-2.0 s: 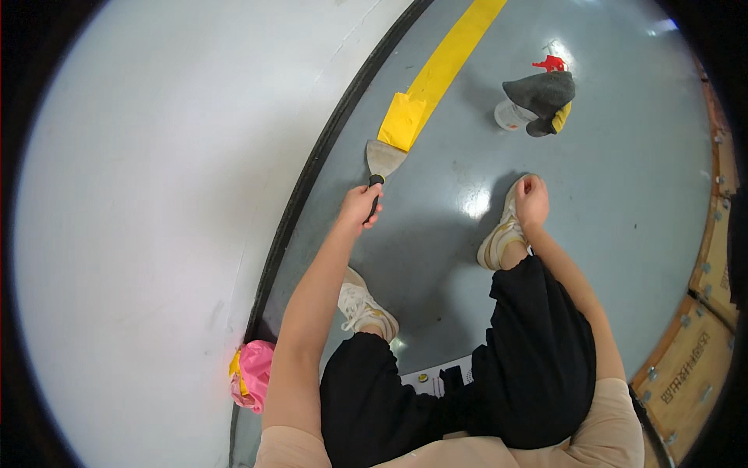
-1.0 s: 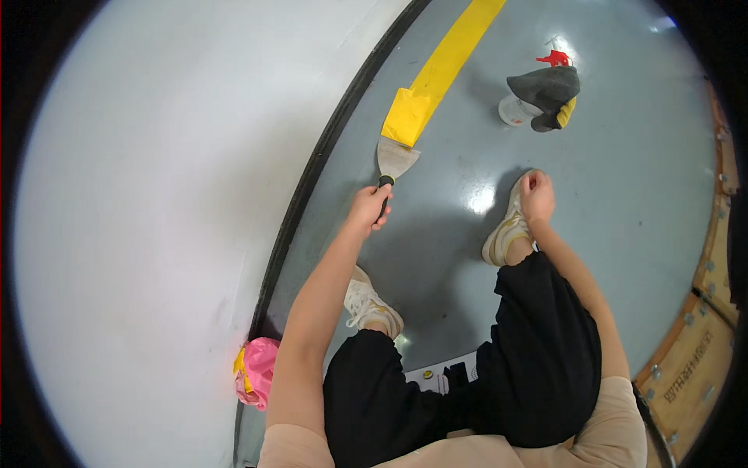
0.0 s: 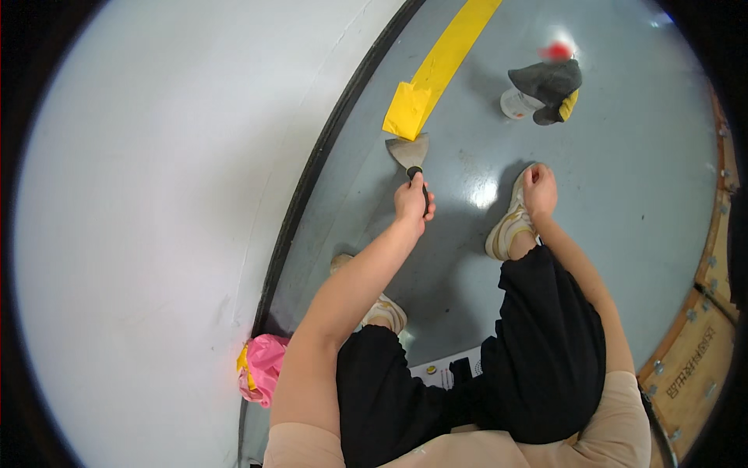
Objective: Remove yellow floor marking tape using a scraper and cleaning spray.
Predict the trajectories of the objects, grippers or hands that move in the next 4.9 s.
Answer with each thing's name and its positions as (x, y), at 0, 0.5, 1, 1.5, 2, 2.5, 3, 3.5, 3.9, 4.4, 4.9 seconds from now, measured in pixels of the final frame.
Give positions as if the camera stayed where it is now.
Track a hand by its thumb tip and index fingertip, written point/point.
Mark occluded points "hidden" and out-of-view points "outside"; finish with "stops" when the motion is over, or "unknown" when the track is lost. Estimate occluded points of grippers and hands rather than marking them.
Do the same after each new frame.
metal scraper with black handle: (414, 167) (411, 168) (401, 167) (396, 166) (391, 171) (390, 172) (388, 173) (383, 167) (375, 154) (381, 155) (394, 145)
left hand: (418, 173)/(425, 185) (417, 171)/(423, 184) (405, 174)/(410, 185) (402, 171)/(405, 183) (392, 181)/(393, 194) unknown

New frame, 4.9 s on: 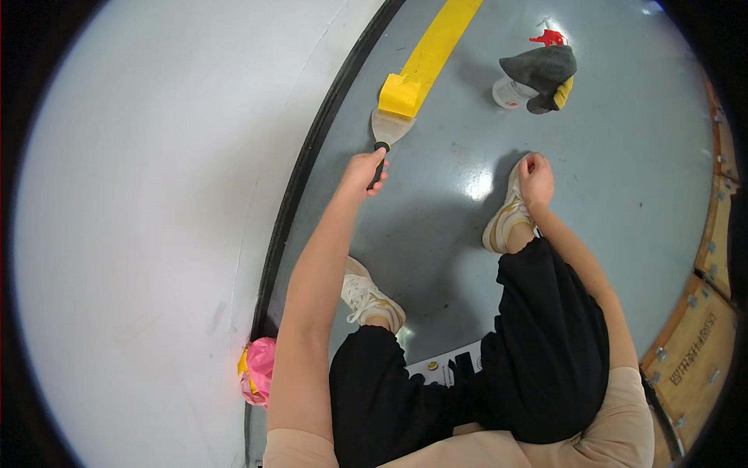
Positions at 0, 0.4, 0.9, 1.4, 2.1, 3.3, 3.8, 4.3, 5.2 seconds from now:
metal scraper with black handle: (385, 140) (390, 129) (397, 179) (394, 168) (399, 154) (398, 166) (393, 159) (392, 150) (393, 144)
white box-shaped device: (448, 366) (448, 366) (448, 366) (448, 366) (448, 366) (448, 366) (448, 366) (435, 377) (434, 369)
left hand: (384, 149)/(384, 165) (391, 134)/(392, 150) (401, 189)/(404, 201) (400, 176)/(403, 188) (401, 160)/(408, 173) (403, 173)/(409, 186) (397, 166)/(403, 178) (396, 150)/(396, 158) (398, 143)/(396, 147)
right hand: (524, 159)/(528, 163) (524, 158)/(528, 162) (524, 159)/(528, 163) (523, 159)/(528, 163) (525, 159)/(528, 163) (526, 159)/(530, 163) (539, 165)/(539, 171) (526, 351)/(528, 347) (504, 361)/(500, 360)

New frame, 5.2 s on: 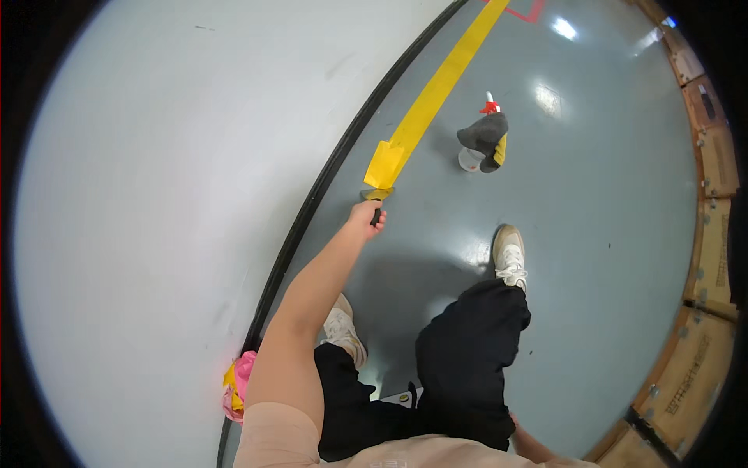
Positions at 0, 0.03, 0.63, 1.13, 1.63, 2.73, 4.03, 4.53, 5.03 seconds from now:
metal scraper with black handle: (376, 200) (373, 200) (373, 201) (359, 210) (370, 204) (346, 220) (293, 284) (300, 286) (312, 295)
white box-shaped device: (403, 399) (401, 399) (389, 401) (439, 418) (489, 435) (457, 413) (388, 399) (408, 394) (408, 394)
left hand: (380, 200)/(378, 203) (378, 201)/(377, 204) (376, 202)/(374, 205) (364, 216)/(363, 221) (368, 210)/(367, 215) (352, 213)/(356, 216) (297, 278)/(298, 283) (305, 281)/(305, 287) (309, 290)/(315, 291)
right hand: (477, 403)/(474, 403) (476, 404)/(473, 405) (496, 425)/(488, 429) (504, 423)/(499, 428) (506, 438)/(500, 444) (431, 453)/(420, 453) (486, 384)/(484, 389) (588, 202)/(580, 194) (347, 392)/(333, 383)

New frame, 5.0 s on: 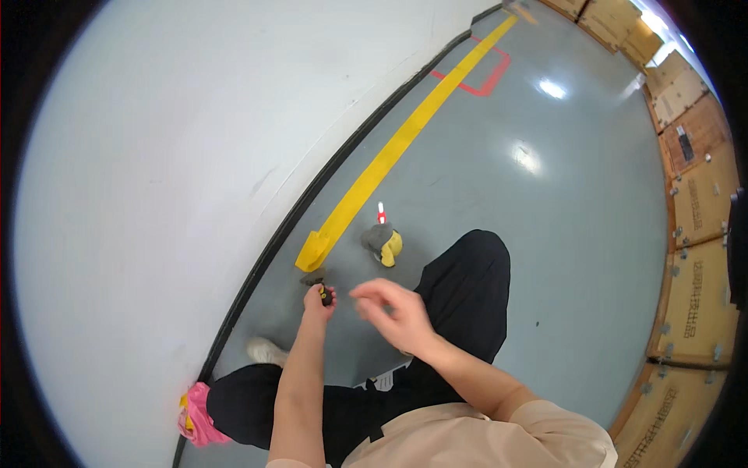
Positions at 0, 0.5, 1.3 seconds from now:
metal scraper with black handle: (320, 288) (344, 285) (337, 286)
left hand: (318, 283)/(324, 284) (341, 293)/(346, 291) (369, 338)/(369, 330)
right hand: (367, 303)/(359, 294) (342, 305)/(346, 292) (346, 297)/(350, 284)

